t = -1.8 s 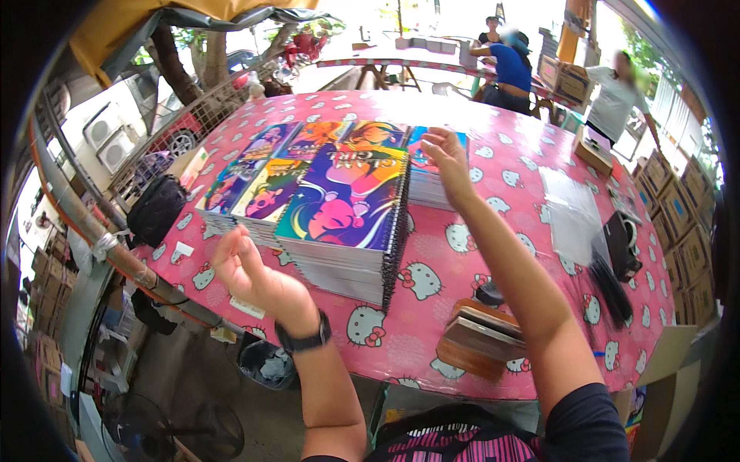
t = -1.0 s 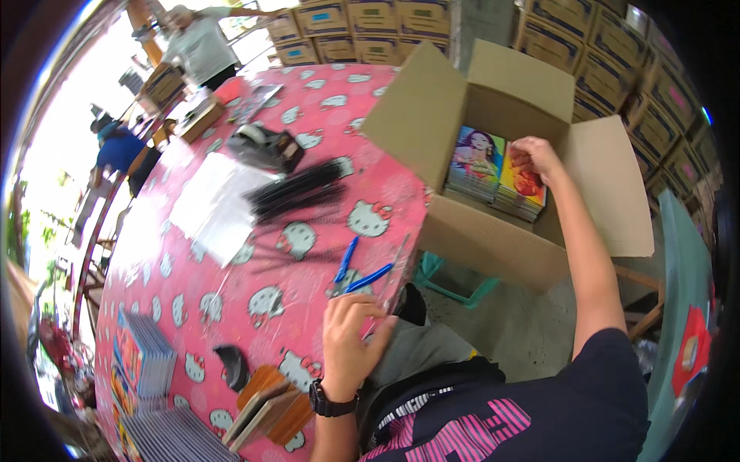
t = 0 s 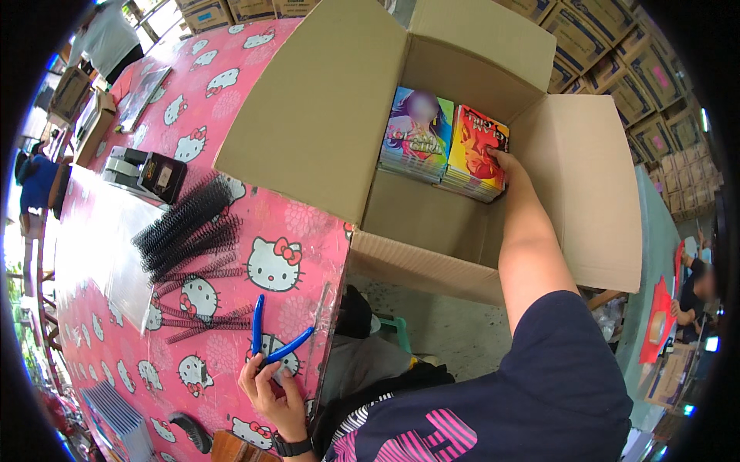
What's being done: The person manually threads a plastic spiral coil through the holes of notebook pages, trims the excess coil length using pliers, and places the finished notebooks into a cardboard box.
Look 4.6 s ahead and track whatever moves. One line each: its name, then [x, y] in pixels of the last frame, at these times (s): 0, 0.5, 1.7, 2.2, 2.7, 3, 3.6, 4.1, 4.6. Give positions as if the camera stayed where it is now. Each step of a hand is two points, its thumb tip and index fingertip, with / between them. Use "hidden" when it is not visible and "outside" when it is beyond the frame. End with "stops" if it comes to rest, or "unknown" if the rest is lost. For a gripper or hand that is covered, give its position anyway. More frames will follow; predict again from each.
stack of red-yellow Glam Girl notebooks: [478, 150] [478, 146] [479, 139] [479, 141] [477, 154] [479, 151] [498, 120] [160, 299] [122, 386]
left hand: [284, 373]/[276, 367] [282, 371]/[275, 368] [288, 376]/[278, 366] [288, 374]/[277, 365] [288, 375]/[276, 366] [287, 374]/[277, 365] [280, 381]/[257, 369] unknown
right hand: [483, 147]/[484, 151] [486, 142]/[479, 148] [481, 129]/[489, 134] [482, 137]/[479, 142] [482, 158]/[478, 172] [484, 154]/[490, 167] [521, 119]/[515, 114] [319, 361]/[236, 86] [125, 405]/[78, 399]

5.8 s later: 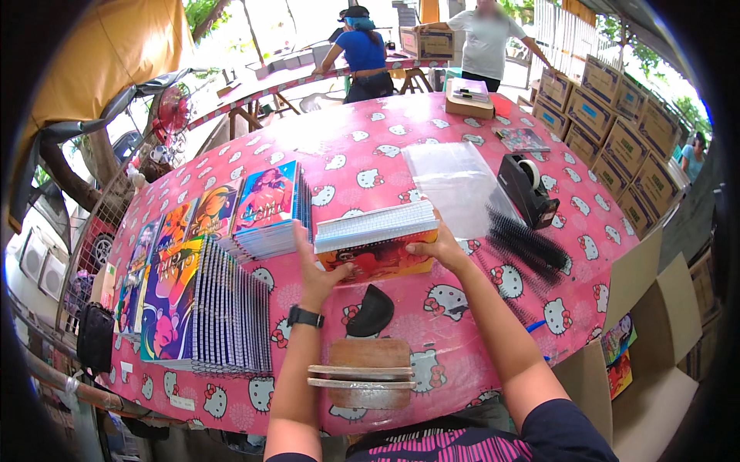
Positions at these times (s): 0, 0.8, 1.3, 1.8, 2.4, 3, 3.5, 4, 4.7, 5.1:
stack of red-yellow Glam Girl notebooks: [620, 375] [620, 375] [620, 375] [620, 375] [620, 375] [599, 386] [601, 383] [606, 381] [692, 335] [539, 190]
left hand: [347, 256]/[306, 223] [356, 257]/[310, 212] [357, 260]/[346, 244] [351, 242]/[347, 236] [286, 255]/[291, 250] [307, 261]/[298, 250] [303, 266]/[294, 254] [289, 276]/[281, 264] [268, 292]/[273, 257] [454, 249]/[462, 212]
right hand: [405, 248]/[421, 196] [423, 218]/[421, 196] [416, 240]/[424, 204] [408, 234]/[419, 220] [672, 275]/[668, 272] [611, 382]/[605, 395] [610, 382]/[602, 386] [612, 381]/[607, 382] [692, 367]/[689, 355] [558, 273]/[555, 238]

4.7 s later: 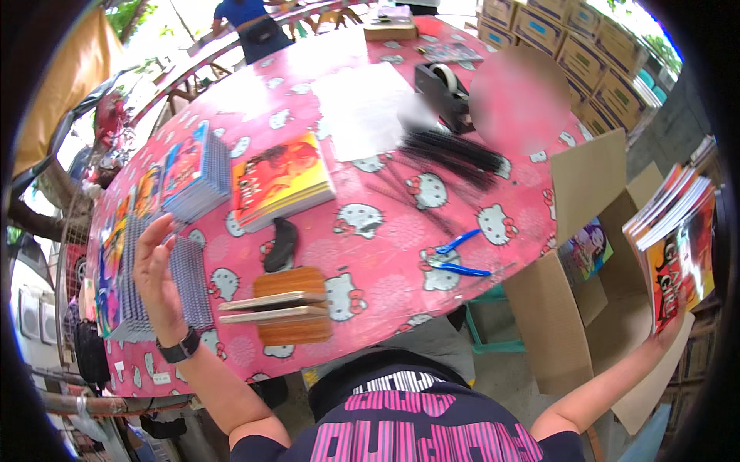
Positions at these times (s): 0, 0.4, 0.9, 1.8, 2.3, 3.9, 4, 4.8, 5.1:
stack of red-yellow Glam Girl notebooks: [676, 248] [350, 69] [188, 165] [229, 184] [254, 199] [279, 234] [279, 234] [287, 238] [298, 239]
black curved tool: [281, 244] [275, 252] [268, 264] [337, 245] [349, 273] [385, 283] stops
wooden slotted binding stand: [286, 306] [286, 306] [286, 306] [286, 311] [308, 322] stops
left hand: [150, 247]/[158, 218] [229, 157]/[254, 121] [127, 242]/[129, 217] [190, 248]/[167, 221] [221, 262]/[201, 236] [276, 278]/[242, 252] [277, 280]/[243, 253] [251, 273]/[214, 238] [277, 282]/[263, 264]
right hand: [682, 288]/[676, 273] [377, 149]/[384, 111] [287, 257]/[269, 248] [333, 328]/[303, 289] [360, 257]/[351, 237] [304, 262]/[283, 187] [304, 252]/[292, 166] [324, 250]/[319, 217] [337, 263]/[328, 230]

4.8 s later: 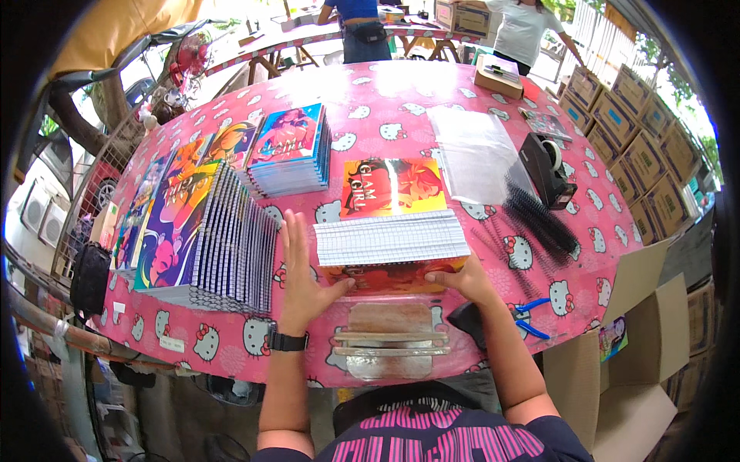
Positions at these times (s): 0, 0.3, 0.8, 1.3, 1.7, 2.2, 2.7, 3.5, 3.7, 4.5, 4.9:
stack of red-yellow Glam Girl notebooks: [393, 187] [393, 187] [393, 187] [393, 187] [398, 224] [393, 220] [386, 219] [381, 214] stops
stack of red-yellow Glam Girl notebooks: [391, 252] [393, 255] [390, 173] [392, 181] [390, 181] [388, 178] [372, 176] [373, 169] stops
stack of purple-green Glam Girl notebooks: [613, 336] [613, 336] [613, 336] [613, 336] [613, 336] [613, 336] [613, 336] [593, 332] [595, 334] [593, 343] [594, 347]
left hand: [352, 276]/[326, 226] [363, 291]/[352, 267] [361, 172]/[341, 194] [357, 198]/[354, 193] [349, 230]/[342, 203] [354, 236]/[344, 216] [336, 231]/[326, 218] [303, 225]/[303, 214] [321, 236]/[320, 224] [315, 236]/[310, 224] [292, 236]/[286, 221]
right hand: [427, 277]/[430, 244] [429, 292]/[430, 258] [424, 172]/[435, 180] [433, 198]/[432, 189] [431, 233]/[437, 198] [434, 227]/[439, 212] [450, 230]/[452, 205] [598, 347]/[587, 351] [600, 343]/[589, 345] [598, 358]/[590, 361] [600, 361]/[591, 363]

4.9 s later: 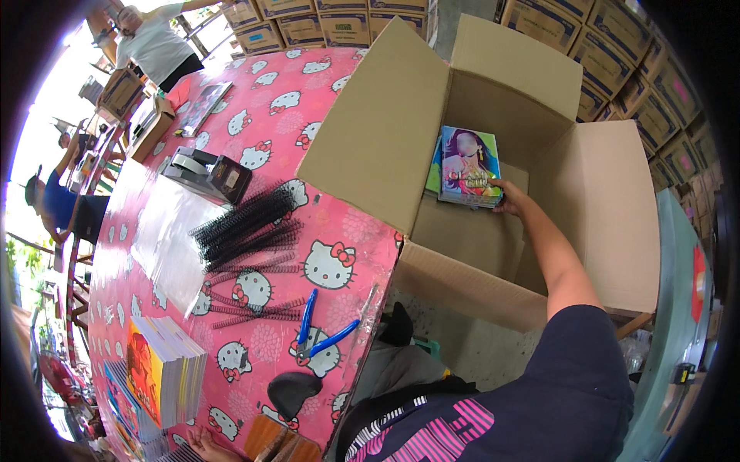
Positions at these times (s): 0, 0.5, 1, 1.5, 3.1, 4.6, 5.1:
stack of purple-green Glam Girl notebooks: [471, 165] [464, 159] [484, 98] [137, 363] [206, 411] [206, 401] [136, 366]
left hand: [198, 434]/[187, 429] [196, 435]/[186, 430] outside/[115, 457] [114, 427]/[129, 389] [214, 429]/[162, 416] [225, 435]/[208, 433] [131, 385]/[154, 399]
right hand: [487, 177]/[482, 185] [475, 168]/[471, 169] [584, 176]/[551, 147] [156, 416]/[145, 354] [181, 403]/[170, 393] [236, 394]/[200, 368] [129, 345]/[158, 325]

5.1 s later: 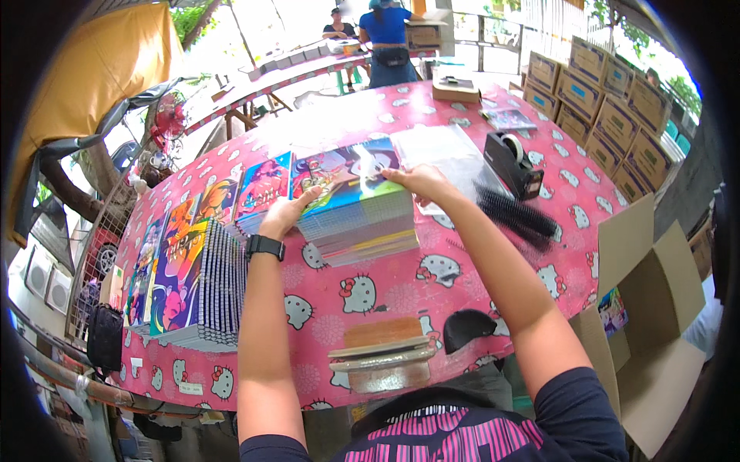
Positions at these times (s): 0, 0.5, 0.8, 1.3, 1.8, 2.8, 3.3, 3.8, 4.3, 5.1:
stack of purple-green Glam Girl notebooks: [612, 312] [612, 312] [612, 312] [610, 309] [625, 299] [371, 272] [374, 271] [376, 270] [359, 265] [367, 252]
left hand: [322, 186]/[309, 216] [284, 279]/[289, 275] [288, 282]/[287, 276] [286, 287]/[283, 281] [275, 291]/[275, 283] [358, 305]/[337, 261] [360, 297]/[326, 265] [361, 303]/[342, 282] [361, 301]/[335, 277] [354, 294]/[320, 266]
right hand: [391, 171]/[412, 191] [665, 245]/[659, 245] [616, 327]/[611, 336] [605, 324]/[598, 330] [619, 311]/[615, 314] [433, 281]/[403, 234] [437, 261]/[435, 211] [414, 286]/[421, 247] [366, 282]/[373, 203] [506, 275]/[510, 251]

